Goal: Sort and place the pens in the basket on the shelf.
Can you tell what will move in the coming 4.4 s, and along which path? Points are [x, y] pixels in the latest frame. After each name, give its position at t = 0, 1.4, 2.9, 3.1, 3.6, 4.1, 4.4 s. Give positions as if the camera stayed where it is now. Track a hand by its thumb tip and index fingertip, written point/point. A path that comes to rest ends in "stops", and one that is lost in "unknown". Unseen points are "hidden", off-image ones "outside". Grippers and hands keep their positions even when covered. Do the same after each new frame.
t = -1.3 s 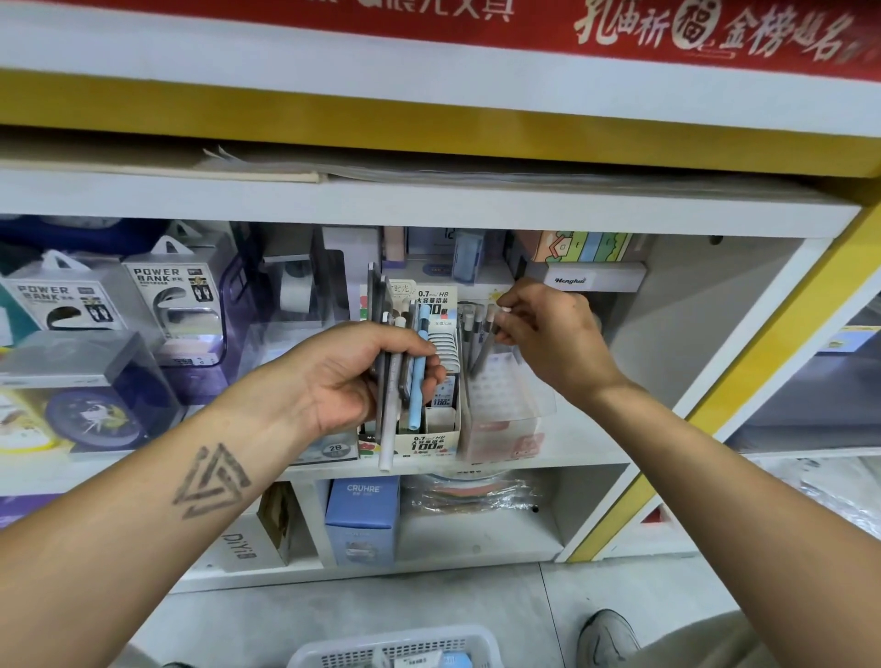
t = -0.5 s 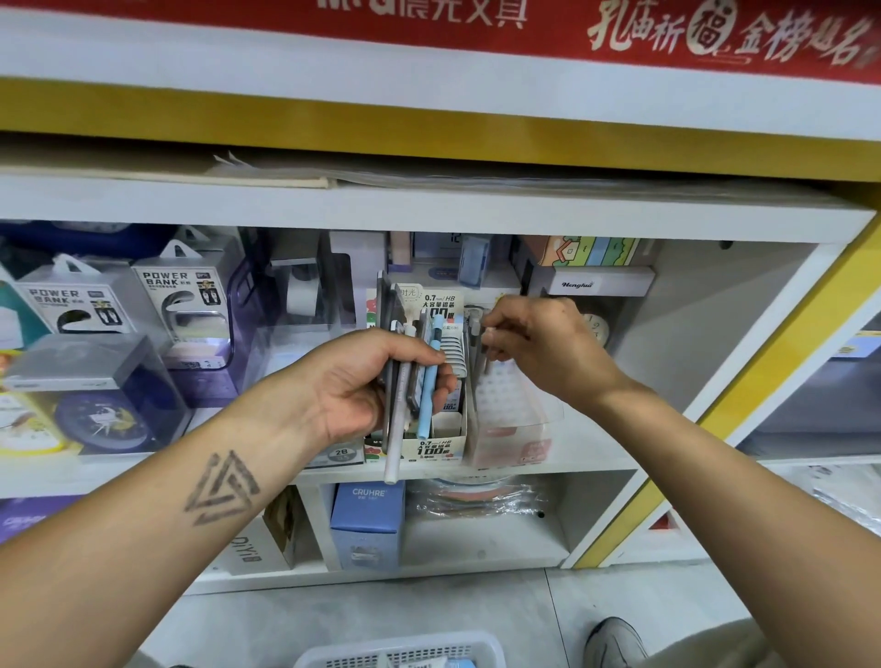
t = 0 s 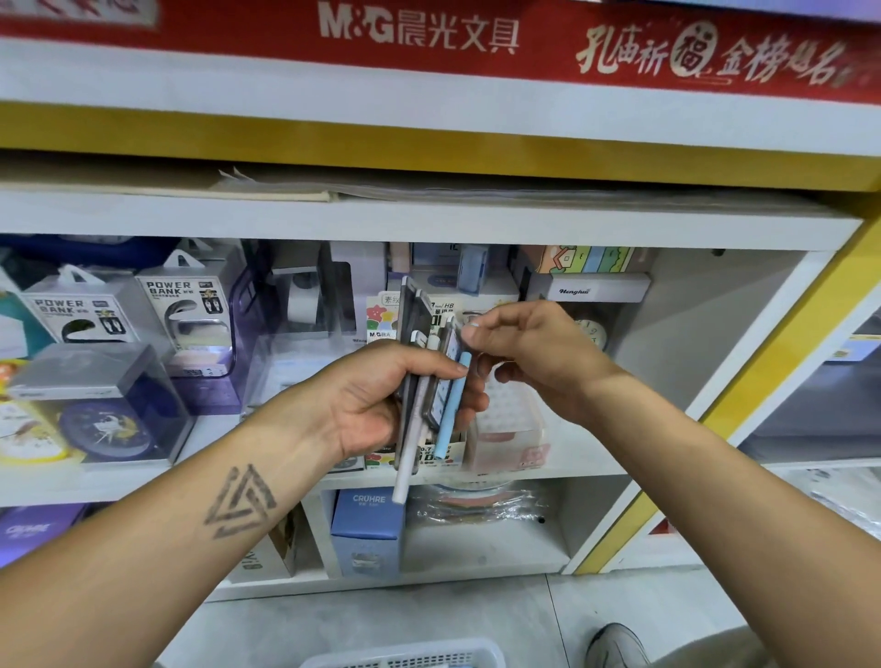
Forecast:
light blue pen: [452, 405] hidden hidden hidden hidden [498, 355] [498, 355]
white pen: [413, 430] [429, 421] [343, 427] [354, 430] [373, 436] [397, 418] [412, 419]
pale pink pen: hidden hidden [364, 391] [378, 393] [407, 395] [522, 339] [505, 353]
white-capped pencil lead case: [440, 386] [453, 379] [443, 394] [442, 413] [446, 415] stops
white-capped pencil lead case: [412, 331] [413, 332] [329, 330] [336, 329] [359, 333] [373, 320] [391, 318]
left hand: [465, 386]/[482, 384] [476, 383]/[479, 376] [372, 383]/[381, 370] [383, 388]/[398, 380] [415, 399]/[436, 384] [431, 373]/[443, 378] [447, 375]/[459, 383]
right hand: [466, 334]/[465, 344] [472, 310]/[473, 328] [457, 365]/[458, 359] [445, 383]/[442, 381] [429, 334]/[428, 333] [532, 299]/[535, 298] [518, 322]/[522, 326]

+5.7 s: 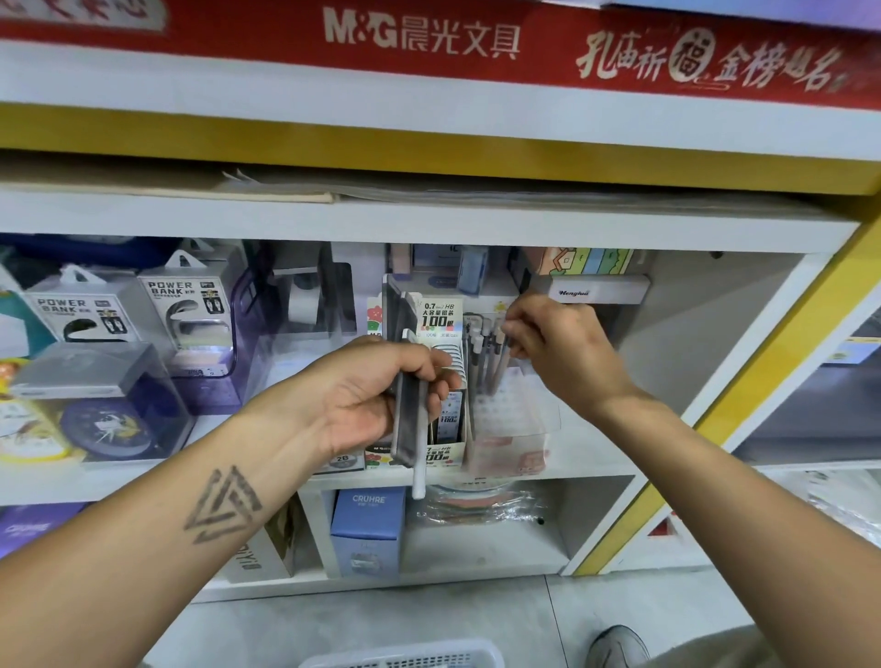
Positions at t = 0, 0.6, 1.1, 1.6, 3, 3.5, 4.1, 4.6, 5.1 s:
white pen: [421, 430] [430, 423] [506, 365] [502, 359] [486, 371] hidden hidden hidden hidden
white-capped pencil lead case: hidden [412, 398] [410, 396] [412, 385] [406, 380] [421, 396] [448, 393] [443, 421] [443, 421]
white-capped pencil lead case: hidden hidden hidden hidden [397, 327] [410, 337] [338, 322] [378, 361] [431, 362]
white-capped pencil lead case: [394, 325] [394, 323] [389, 320] [390, 320] [375, 317] [394, 324] [338, 316] [367, 343] [351, 333]
left hand: [431, 385]/[450, 369] [448, 387]/[456, 379] [446, 354]/[449, 356] [433, 338]/[455, 356] [424, 341]/[440, 357] [442, 350]/[454, 371] [366, 312]/[371, 333] [385, 355]/[406, 364] [362, 324]/[384, 350]
right hand: [509, 319]/[512, 329] [488, 328]/[494, 339] [529, 299]/[525, 294] [514, 316]/[521, 314] [494, 345]/[497, 347] [442, 345]/[444, 351] [452, 363]/[451, 359] [435, 340]/[431, 337] [458, 336]/[446, 317]

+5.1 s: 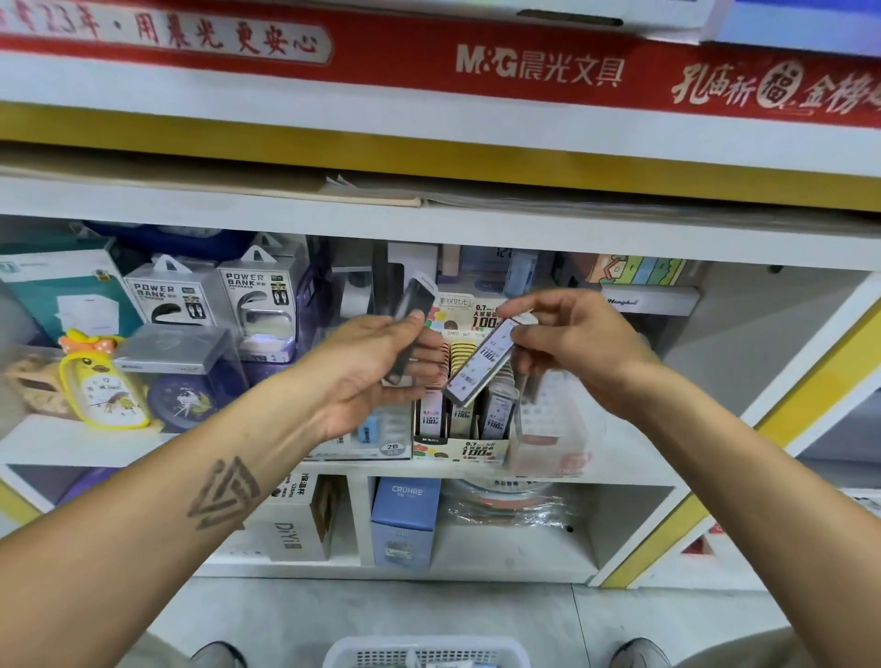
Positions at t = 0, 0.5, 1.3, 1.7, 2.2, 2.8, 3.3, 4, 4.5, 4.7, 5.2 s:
white-capped pencil lead case: [489, 358] [502, 399] [497, 414] [497, 414] [497, 414] hidden hidden hidden hidden hidden hidden
white-capped pencil lead case: [409, 328] [427, 332] [483, 371] [476, 389] [479, 388] [500, 410] [511, 391] stops
left hand: [426, 319]/[443, 344] [436, 316]/[444, 349] [426, 355]/[443, 341] [410, 409]/[449, 358] [400, 403]/[444, 354] [403, 402]/[449, 361] [383, 581]/[395, 574] outside outside outside outside
right hand: [513, 336]/[503, 317] [512, 375]/[499, 364] [501, 336]/[502, 321] [479, 361]/[477, 345] [497, 345]/[491, 334] [518, 373]/[499, 375] [474, 600]/[466, 605] outside outside outside outside

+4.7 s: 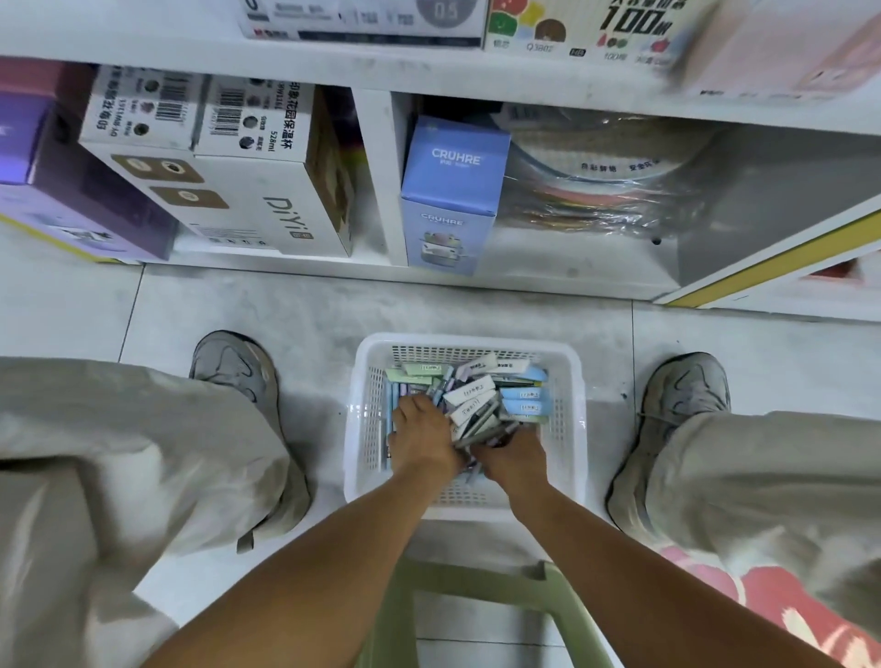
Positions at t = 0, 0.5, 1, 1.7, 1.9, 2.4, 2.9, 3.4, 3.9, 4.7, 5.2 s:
bunch of pastel pens: [452, 420] [464, 413] [435, 408] [390, 466] [399, 477] [403, 471] hidden hidden hidden hidden hidden
grey pen: hidden hidden hidden hidden hidden hidden [752, 290] outside outside outside hidden
purple pen: hidden hidden [501, 480] [519, 442] [525, 430] [537, 404] [833, 252] hidden hidden hidden hidden
slim white lead refill box: hidden hidden hidden [444, 372] [454, 393] [456, 371] [539, 166] hidden hidden hidden hidden
left hand: [468, 456]/[420, 400] [472, 436]/[469, 414] [465, 418]/[465, 403] [440, 417]/[445, 408] [445, 435]/[452, 416] [449, 418]/[452, 409] [519, 287]/[521, 267] unknown
right hand: [473, 448]/[487, 432] [478, 455]/[482, 423] [500, 451]/[494, 444] [504, 398]/[505, 418] [499, 398]/[497, 404] [513, 361]/[506, 377] [690, 187]/[691, 232] unknown

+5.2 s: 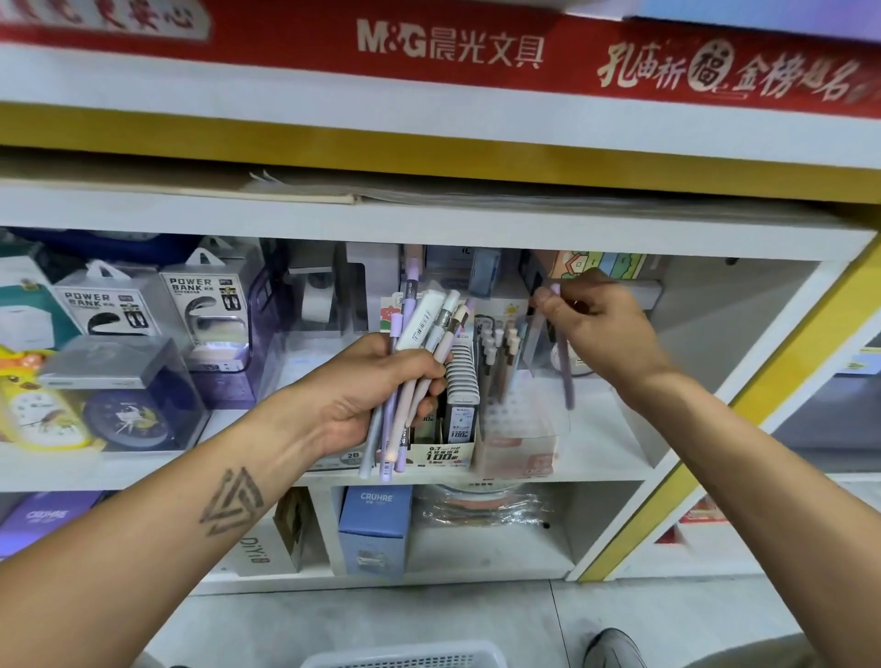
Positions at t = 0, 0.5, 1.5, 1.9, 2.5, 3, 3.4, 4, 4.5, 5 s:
bunch of pastel pens: [403, 379] [415, 377] [418, 381] [421, 386] [418, 383] [419, 385] [420, 383] [420, 388] [422, 387] [425, 401]
purple pen: [563, 351] [561, 332] [531, 354] [531, 358] [531, 358] [531, 358] [531, 358] [531, 358] hidden hidden
purple pen: hidden hidden hidden [474, 355] [554, 360] [539, 361] [534, 360] hidden hidden hidden
pale pink pen: [434, 365] [447, 365] [451, 368] [458, 373] [466, 370] [470, 368] [471, 367] [548, 358] [524, 372] hidden
slim white lead refill box: [420, 321] [432, 323] [438, 327] [446, 331] [443, 327] [445, 327] [445, 325] [442, 331] [447, 332] [459, 347]
pale grey-green pen: hidden hidden [456, 337] [463, 339] [460, 337] [463, 338] [464, 336] [461, 340] [464, 341] [477, 357]
left hand: [444, 377]/[448, 376] [454, 377]/[456, 376] [458, 384]/[461, 378] [467, 390]/[471, 385] [465, 389]/[467, 381] [467, 389]/[469, 382] [469, 388]/[470, 380] [467, 385]/[476, 377] [468, 390]/[481, 380] [477, 408]/[481, 398]
right hand: [543, 291]/[544, 311] [568, 268]/[568, 273] [537, 332]/[543, 340] [526, 313]/[520, 311] [573, 311]/[579, 313] [539, 340]/[553, 342] [539, 330]/[538, 334] [583, 305]/[573, 297] [536, 347]/[548, 348] [500, 316]/[494, 313]

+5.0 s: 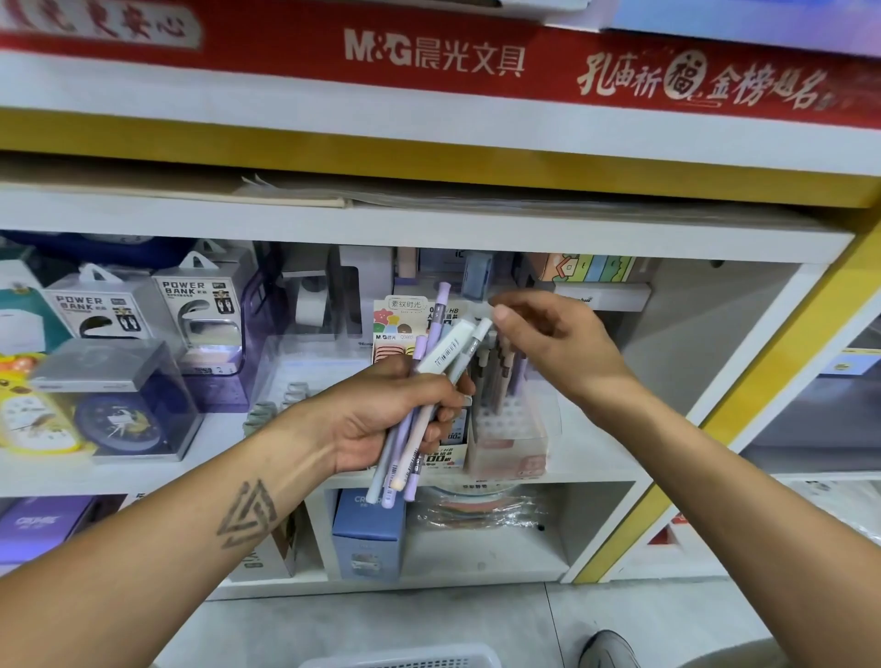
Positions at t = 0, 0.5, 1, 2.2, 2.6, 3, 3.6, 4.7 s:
bunch of pastel pens: [414, 402] [389, 394] [270, 369] [162, 412] [207, 408] [335, 396] [394, 401] [302, 381]
slim white lead refill box: [447, 348] [473, 294] [406, 345] [300, 390] hidden hidden hidden hidden
pale grey-green pen: [465, 358] [433, 356] [300, 328] [209, 357] [262, 363] [459, 340] [498, 386] hidden
left hand: [466, 409]/[469, 399] [435, 401]/[445, 392] [317, 364]/[321, 356] [222, 397]/[227, 384] [281, 391]/[270, 393] [397, 378]/[401, 384] [442, 395]/[435, 391] [351, 361]/[340, 361]
right hand: [488, 318]/[482, 316] [497, 291]/[489, 285] [425, 341]/[426, 329] [318, 376]/[289, 366] [288, 320]/[290, 324] [501, 285]/[493, 284] [493, 362]/[499, 359] [435, 356]/[436, 288]

